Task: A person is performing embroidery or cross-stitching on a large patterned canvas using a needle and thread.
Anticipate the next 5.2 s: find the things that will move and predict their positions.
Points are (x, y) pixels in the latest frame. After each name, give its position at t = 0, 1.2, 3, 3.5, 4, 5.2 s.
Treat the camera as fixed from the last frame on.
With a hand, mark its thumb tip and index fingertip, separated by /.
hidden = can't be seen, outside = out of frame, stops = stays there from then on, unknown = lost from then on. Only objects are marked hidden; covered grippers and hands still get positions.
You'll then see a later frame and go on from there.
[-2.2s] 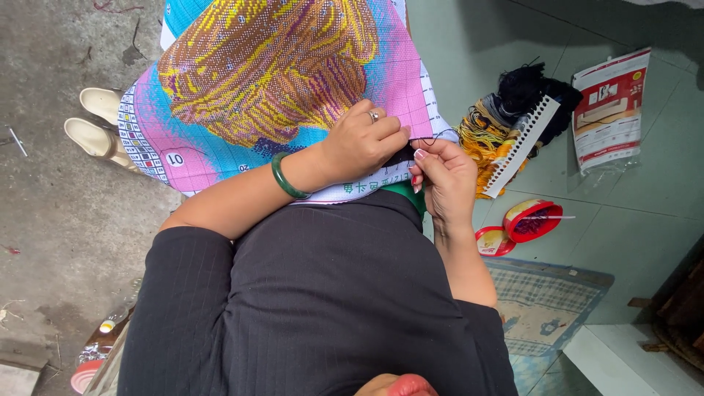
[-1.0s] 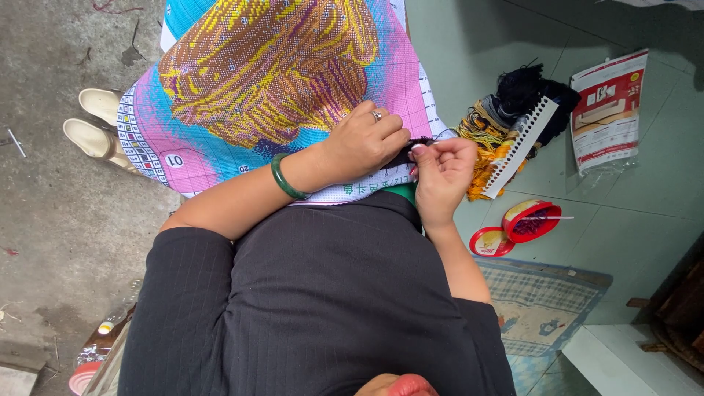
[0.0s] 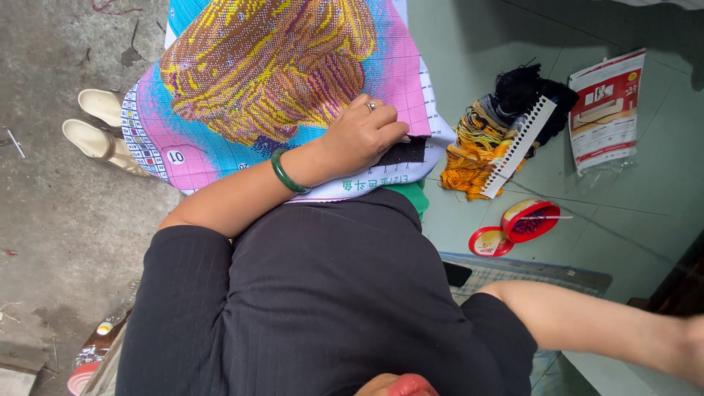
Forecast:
needle with black thread: hidden (414, 139) (425, 139) (506, 175) (564, 175) (416, 137)

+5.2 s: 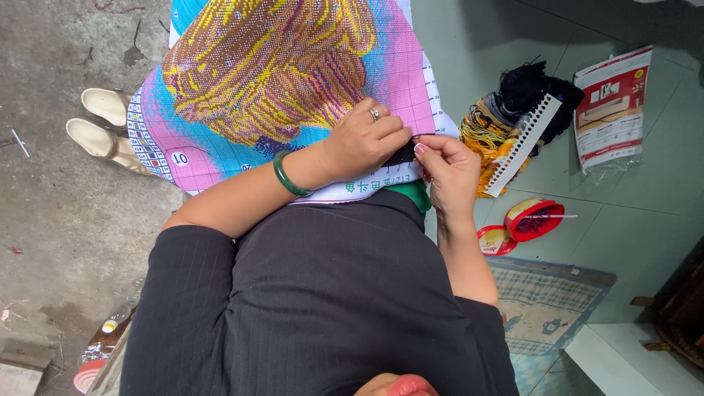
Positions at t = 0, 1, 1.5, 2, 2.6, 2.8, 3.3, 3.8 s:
needle with black thread: (418, 136) (427, 137) (504, 174) (576, 183) (420, 133) stops
right hand: (418, 144)/(419, 136) (438, 129)/(440, 129) (703, 275)/(647, 263) (658, 242)/(697, 255) (417, 147)/(417, 136) stops

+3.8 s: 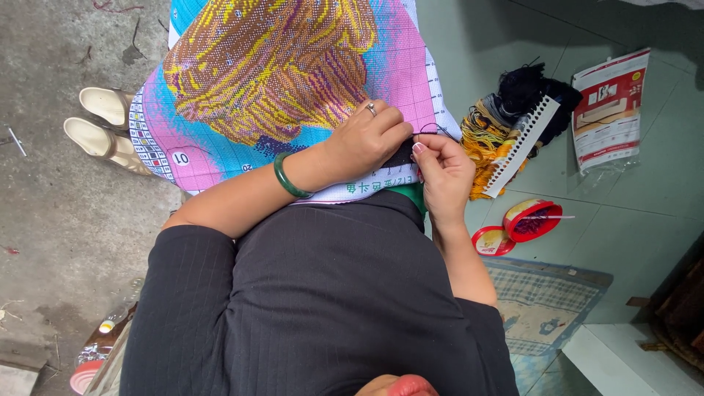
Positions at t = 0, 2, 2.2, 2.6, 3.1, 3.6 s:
needle with black thread: (419, 134) hidden (584, 200) (416, 130) stops
left hand: (407, 132)/(405, 131) (401, 126)/(404, 124) (400, 119)/(399, 123) (401, 122)/(395, 124) stops

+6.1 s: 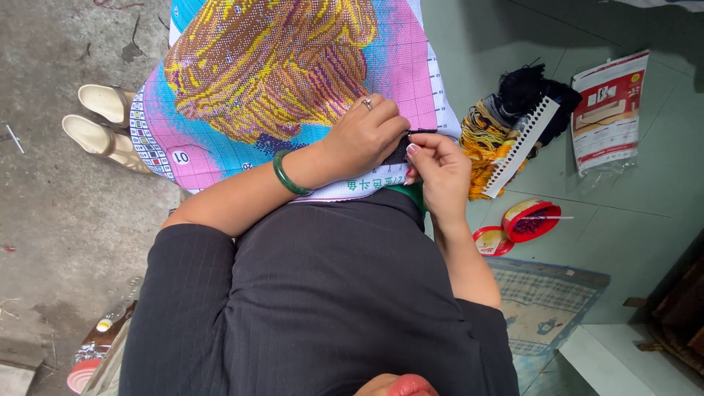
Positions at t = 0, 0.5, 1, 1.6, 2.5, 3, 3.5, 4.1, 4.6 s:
needle with black thread: (415, 132) (415, 134) (414, 134) (414, 133) (438, 132) (525, 153) (596, 170) (413, 129) (412, 129)
left hand: (406, 128)/(401, 128) (407, 128)/(403, 128) (408, 129)/(404, 129) (406, 127)/(403, 127) (392, 118)/(390, 123) (398, 119)/(391, 120) (405, 121)/(397, 118) (404, 126)/(402, 121) (403, 127)/(403, 122)
right hand: (411, 148)/(413, 138) (417, 144)/(416, 135) (417, 143)/(416, 135) (416, 142)/(415, 135) (455, 132)/(454, 139) unknown

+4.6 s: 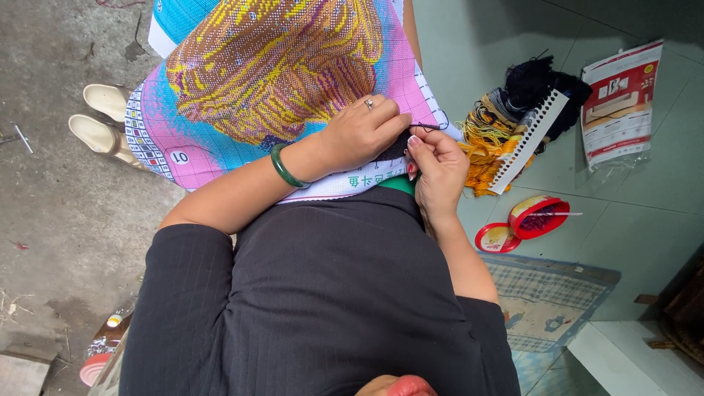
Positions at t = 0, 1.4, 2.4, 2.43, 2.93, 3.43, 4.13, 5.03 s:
needle with black thread: (415, 128) (417, 127) (412, 129) (409, 129) (495, 165) (578, 199) (416, 130) (417, 130)
right hand: (413, 137)/(414, 130) (415, 136)/(415, 133) (427, 117)/(428, 115) (417, 122)/(420, 119) unknown

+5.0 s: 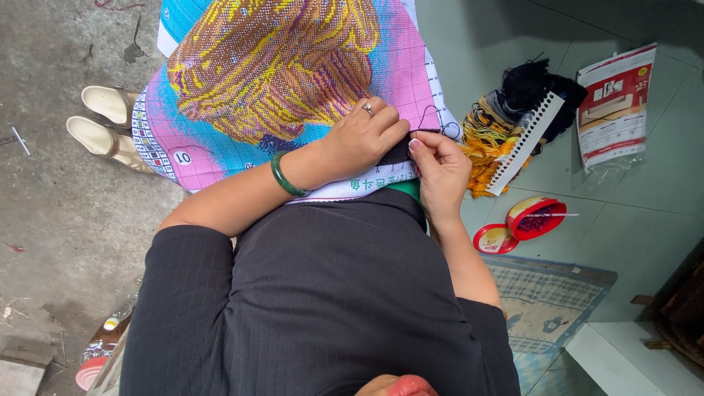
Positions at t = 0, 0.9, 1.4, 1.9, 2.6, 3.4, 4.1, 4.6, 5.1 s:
needle with black thread: (416, 131) (408, 133) (486, 163) (584, 201) (416, 129) (416, 129) (412, 129) (488, 160) (581, 199)
right hand: (414, 140)/(416, 131) (412, 125)/(413, 120) unknown

